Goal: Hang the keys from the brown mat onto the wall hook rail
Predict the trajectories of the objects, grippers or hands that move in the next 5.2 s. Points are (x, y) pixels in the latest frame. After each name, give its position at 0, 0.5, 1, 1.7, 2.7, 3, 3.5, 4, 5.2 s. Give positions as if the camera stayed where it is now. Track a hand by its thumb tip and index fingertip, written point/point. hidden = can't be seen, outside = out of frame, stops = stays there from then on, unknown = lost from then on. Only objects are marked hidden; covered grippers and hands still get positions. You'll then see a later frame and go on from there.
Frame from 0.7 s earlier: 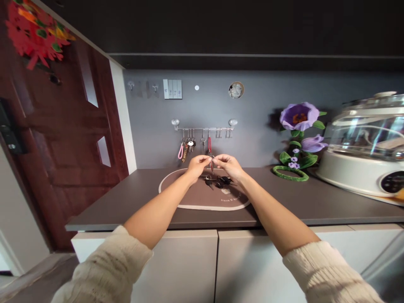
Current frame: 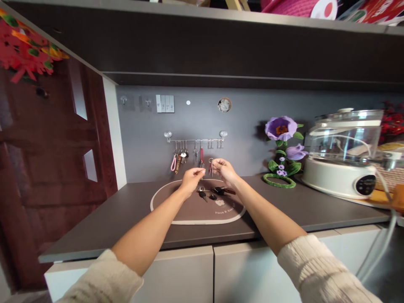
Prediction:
key with red tag: (211, 166) (222, 155) stops
small black-headed key set: (213, 197) (213, 197) (213, 197) (213, 197) hidden hidden (209, 189) (208, 181) (211, 162)
left hand: (206, 171)/(206, 170) (206, 173)/(206, 174) (205, 173)/(205, 174) (204, 173)/(204, 174) (202, 183)/(204, 181) (205, 184)/(205, 182) (208, 179)/(207, 182) (207, 176)/(206, 177) (202, 170)/(203, 171)
right hand: (212, 161)/(214, 164) (223, 149)/(224, 150) (223, 150)/(223, 149) (224, 156)/(224, 154) (211, 196)/(211, 195) (212, 197)/(211, 196) (209, 184)/(211, 184) (208, 175)/(208, 177) (213, 158)/(213, 159)

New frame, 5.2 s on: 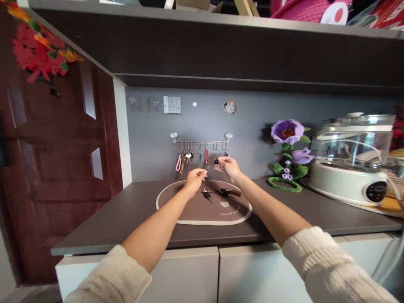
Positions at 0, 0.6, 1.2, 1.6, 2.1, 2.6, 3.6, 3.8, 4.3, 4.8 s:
small black-headed key set: (217, 163) (214, 153) stops
large black-headed key set: (207, 195) (207, 195) (207, 195) (207, 195) (207, 195) (207, 195) (205, 190) (204, 183) (202, 178) (206, 179)
left hand: (208, 171)/(208, 172) (205, 172)/(206, 173) (204, 172)/(206, 173) (204, 172)/(205, 174) (202, 173)/(204, 174) (203, 180)/(204, 180) (205, 180)/(205, 181) (204, 176)/(204, 175) (201, 171)/(201, 170) (205, 169)/(203, 168)
right hand: (218, 159)/(218, 160) (216, 150)/(216, 149) (216, 152)/(216, 152) (217, 153)/(217, 153) (219, 155)/(217, 154) (212, 182)/(212, 181) (210, 184)/(210, 183) (209, 178)/(209, 179) (205, 181)/(206, 180) (208, 174)/(208, 173)

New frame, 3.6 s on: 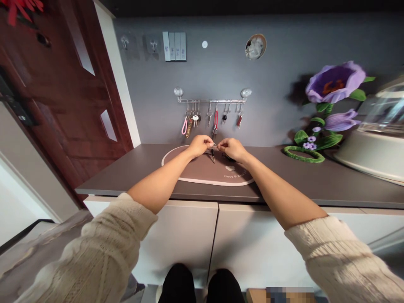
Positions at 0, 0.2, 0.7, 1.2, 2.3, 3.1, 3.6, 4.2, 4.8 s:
large black-headed key set: (212, 153) (212, 146) (210, 141) (213, 141) (229, 130) (234, 118) (232, 121) stops
left hand: (213, 145)/(214, 145) (212, 140)/(213, 139) (210, 135)/(210, 134) (214, 132)/(212, 131) (215, 131)/(214, 134) (215, 133)/(214, 136) (215, 133)/(214, 136) (216, 135)/(215, 138) (218, 143)/(218, 144)
right hand: (218, 149)/(218, 148) (218, 143)/(218, 144) (213, 145)/(215, 144) (217, 136)/(217, 136) (230, 123)/(231, 126) (236, 109)/(238, 108) (234, 114)/(235, 113) (236, 120)/(237, 120) (227, 144)/(229, 145)

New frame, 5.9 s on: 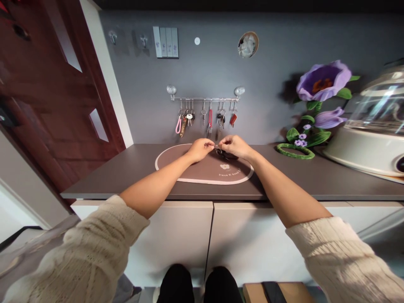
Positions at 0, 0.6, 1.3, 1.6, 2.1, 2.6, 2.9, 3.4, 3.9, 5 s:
black keys with dark brown strap: (223, 153) (220, 149) (217, 143) (218, 142) (226, 136) (232, 120) (231, 120) (229, 124) (229, 119) (229, 119)
left hand: (214, 147)/(215, 146) (220, 142)/(219, 142) (214, 134)/(215, 135) (216, 134)/(217, 134) (214, 135)/(215, 136) (212, 136)/(214, 138) (212, 136)/(214, 139) (211, 136)/(212, 138) (205, 131)/(203, 126) (197, 130)/(179, 115)
right hand: (219, 147)/(220, 148) (220, 138)/(221, 135) (220, 135)/(219, 134) (222, 133)/(220, 134) (232, 122)/(232, 126) (237, 112)/(236, 111) (237, 111)/(235, 110) (237, 115)/(237, 115) (228, 125)/(229, 122) (221, 134)/(239, 118)

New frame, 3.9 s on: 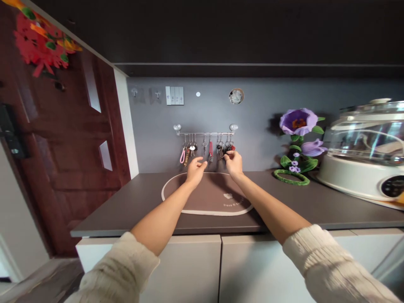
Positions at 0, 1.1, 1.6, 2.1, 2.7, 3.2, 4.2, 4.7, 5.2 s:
key with red tag: (233, 148) (233, 148) (232, 145) (230, 144) hidden hidden (224, 180) (224, 180) hidden
black keys with dark brown strap: (227, 151) (227, 151) (226, 148) (225, 146) (227, 129) (222, 170) (215, 189) stops
key with pink loop strap: (182, 156) (182, 156) (183, 154) hidden hidden (189, 173) (186, 180) stops
keys with tan patterned strap: (187, 157) (187, 157) (188, 149) (189, 142) (190, 130) (192, 175) (183, 183) stops
bunch of silver keys: (193, 149) (193, 149) (193, 149) (194, 141) (196, 130) (196, 181) (200, 190) stops
small silver key: (204, 147) (204, 147) (204, 147) (204, 147) (204, 147) (204, 147) (206, 136) hidden hidden
key with red strap: (211, 149) (211, 149) (211, 149) (214, 147) (216, 135) (217, 178) (216, 179) hidden hidden
left hand: (206, 162)/(204, 157) (199, 161)/(182, 148) (199, 152)/(182, 147) unknown
right hand: (226, 155)/(226, 153) (220, 164)/(235, 149) (212, 152)/(236, 144) (218, 150)/(232, 142) (222, 134)/(233, 124) (221, 178)/(217, 164) (207, 134)/(206, 138) (210, 181)/(206, 179) (219, 149)/(221, 167)

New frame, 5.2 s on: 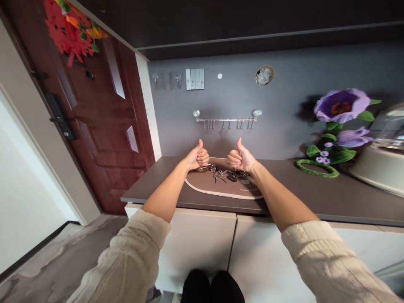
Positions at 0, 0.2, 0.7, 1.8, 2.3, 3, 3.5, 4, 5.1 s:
keys with tan patterned strap: (204, 170) (204, 170) (204, 170) (205, 169) (208, 166) (209, 162) (205, 163) (204, 159) (198, 136)
left hand: (201, 139)/(197, 155) (197, 144)/(194, 161) (198, 145)/(195, 162) (206, 157)/(206, 158) (208, 158)/(209, 158) (209, 157)/(213, 154) (211, 154)/(212, 155) (208, 149)/(209, 150) (194, 143)/(196, 147)
right hand: (240, 138)/(240, 156) (242, 143)/(243, 161) (239, 146)/(242, 164) (213, 169)/(214, 169) (213, 164)/(214, 165) (214, 152)/(215, 154) (213, 150)/(214, 151) (212, 151)/(212, 152) (206, 131)/(206, 129)

